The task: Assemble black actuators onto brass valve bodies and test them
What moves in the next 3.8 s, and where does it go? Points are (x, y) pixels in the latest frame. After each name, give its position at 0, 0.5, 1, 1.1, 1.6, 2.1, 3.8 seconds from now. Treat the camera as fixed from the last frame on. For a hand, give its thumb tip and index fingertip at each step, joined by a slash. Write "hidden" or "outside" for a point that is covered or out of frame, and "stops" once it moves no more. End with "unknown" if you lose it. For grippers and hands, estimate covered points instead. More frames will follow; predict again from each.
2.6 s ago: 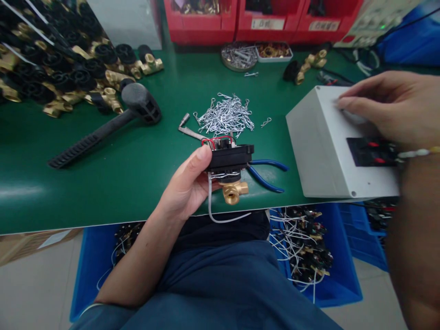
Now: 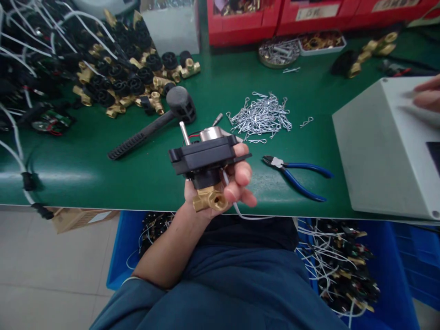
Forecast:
black actuator with brass valve assembly: (208, 167) (204, 168) (256, 157) (259, 158) (253, 156) (258, 157) (235, 176)
left hand: (216, 134)/(240, 154) (212, 135)/(239, 145) (241, 137)/(257, 139) (247, 143)/(255, 139) (248, 141)/(245, 144) (247, 139)/(246, 146) (241, 162)/(226, 150)

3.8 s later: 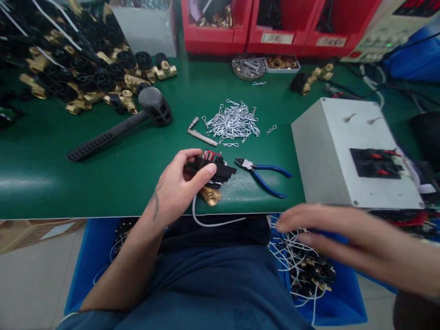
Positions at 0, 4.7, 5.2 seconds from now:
left hand: (214, 163)/(202, 152) outside unknown

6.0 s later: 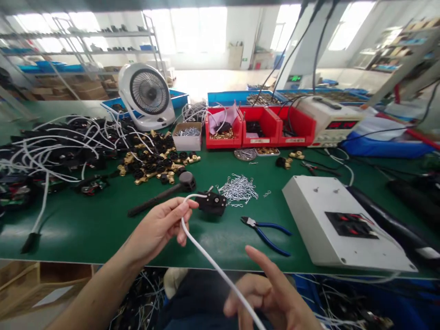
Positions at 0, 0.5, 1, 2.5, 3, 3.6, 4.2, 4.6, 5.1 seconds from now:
black actuator with white cable: (213, 203) (202, 204) (205, 206) (201, 205) (198, 205) (197, 204) (218, 228) (234, 244) (249, 255)
white test cable with black connector: (364, 279) (364, 279) (390, 283) (357, 271) (342, 267) (352, 271) stops
left hand: (196, 204)/(198, 208) (242, 284)/(255, 268) (254, 262)/(265, 267) (254, 262)/(247, 296) (252, 264)/(245, 295) (209, 206)/(188, 186) (222, 227)/(211, 203) (237, 255)/(229, 225) (257, 295)/(242, 234)
right hand: outside/(240, 256) (273, 323)/(255, 249) (364, 276)/(360, 287) (315, 273)/(308, 266) (302, 270)/(295, 266) (344, 222)/(334, 220) (324, 185)/(317, 191) (292, 232)/(292, 202) (258, 285)/(261, 228)

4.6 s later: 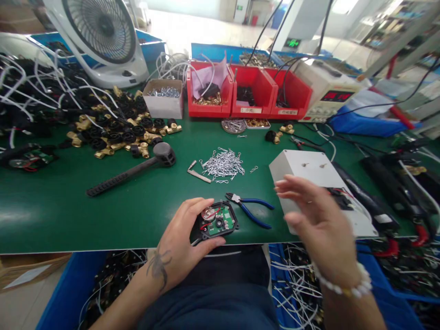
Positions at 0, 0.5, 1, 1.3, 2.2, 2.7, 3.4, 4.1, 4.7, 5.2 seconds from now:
black actuator with white cable: (217, 221) (233, 235) (231, 239) (231, 239) (204, 210) (202, 212) (210, 208) (208, 199) (224, 195) (198, 194)
brass valve body with black collar: hidden hidden hidden hidden hidden (175, 178) (241, 233) (219, 239) (229, 226) (206, 211)
left hand: (220, 232)/(213, 202) (239, 274)/(226, 214) (238, 277)/(224, 216) (233, 270)/(232, 231) (141, 153)/(139, 145) (177, 185)/(177, 171) (209, 220)/(210, 196) (195, 202)/(202, 172) (235, 240)/(214, 180) (206, 219)/(190, 186)
right hand: (282, 208)/(284, 176) (242, 267)/(249, 205) (242, 275)/(249, 208) (239, 269)/(250, 208) (213, 217)/(219, 193) (224, 233)/(220, 200) (242, 250)/(236, 216) (227, 243)/(213, 221) (239, 220)/(226, 208) (237, 187)/(238, 181)

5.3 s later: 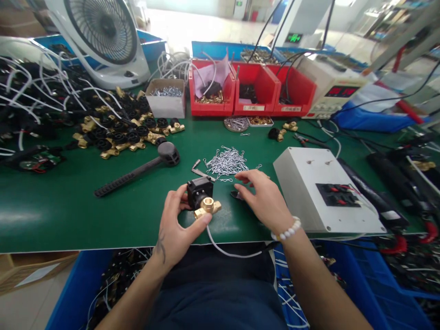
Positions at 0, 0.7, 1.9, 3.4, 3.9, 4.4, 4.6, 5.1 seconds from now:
black actuator with white cable: (200, 192) (205, 195) (220, 200) (223, 201) stops
brass valve body with black collar: (207, 207) (213, 216) (229, 224) stops
blue-handled cutting pliers: (237, 194) (237, 194) hidden (250, 207) (288, 187) (387, 180) (252, 211) (378, 166)
small metal cotter pin: hidden (233, 173) (221, 207) hidden hidden hidden hidden hidden
left hand: (208, 213)/(192, 185) (214, 221)/(199, 185) (232, 228)/(220, 189) stops
right hand: (238, 185)/(235, 179) (228, 176)/(226, 176) (226, 200)/(222, 206) (269, 207)/(260, 201) (277, 192)/(272, 184) (313, 181)/(315, 167) (265, 206)/(253, 204) (305, 180)/(306, 167)

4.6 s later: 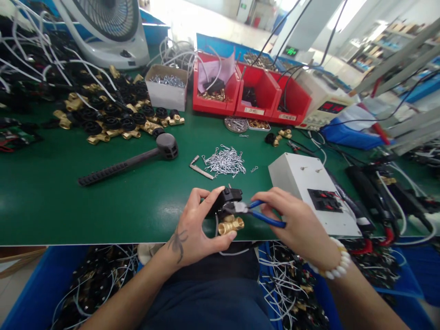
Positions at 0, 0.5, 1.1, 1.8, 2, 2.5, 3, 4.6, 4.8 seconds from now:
black actuator with white cable: (228, 200) (226, 198) (223, 199) (218, 202) (212, 198) (209, 204) (210, 196) (212, 198) (211, 200)
brass valve body with black collar: (230, 224) (229, 222) (227, 223) (223, 227) (218, 221) (218, 221) (215, 220) (215, 222) (215, 224)
blue-handled cutting pliers: (253, 210) (380, 176) (254, 205) (242, 209) (238, 210) stops
black rubber mallet: (146, 156) (146, 156) (146, 156) (146, 156) (146, 156) (141, 161) (305, 186) hidden (269, 205)
left hand: (229, 227)/(223, 187) (227, 227)/(222, 186) (226, 227)/(220, 187) (223, 232)/(217, 189) (219, 227)/(211, 186) (220, 228)/(212, 188) (214, 223)/(208, 184) (215, 227)/(211, 186) (214, 227)/(211, 186)
right hand: (264, 206)/(253, 204) (308, 184)/(310, 171) (261, 206)/(256, 201) (226, 206)/(224, 211) (208, 186)/(204, 176) (109, 155)/(130, 166) (304, 199)/(283, 210) unknown

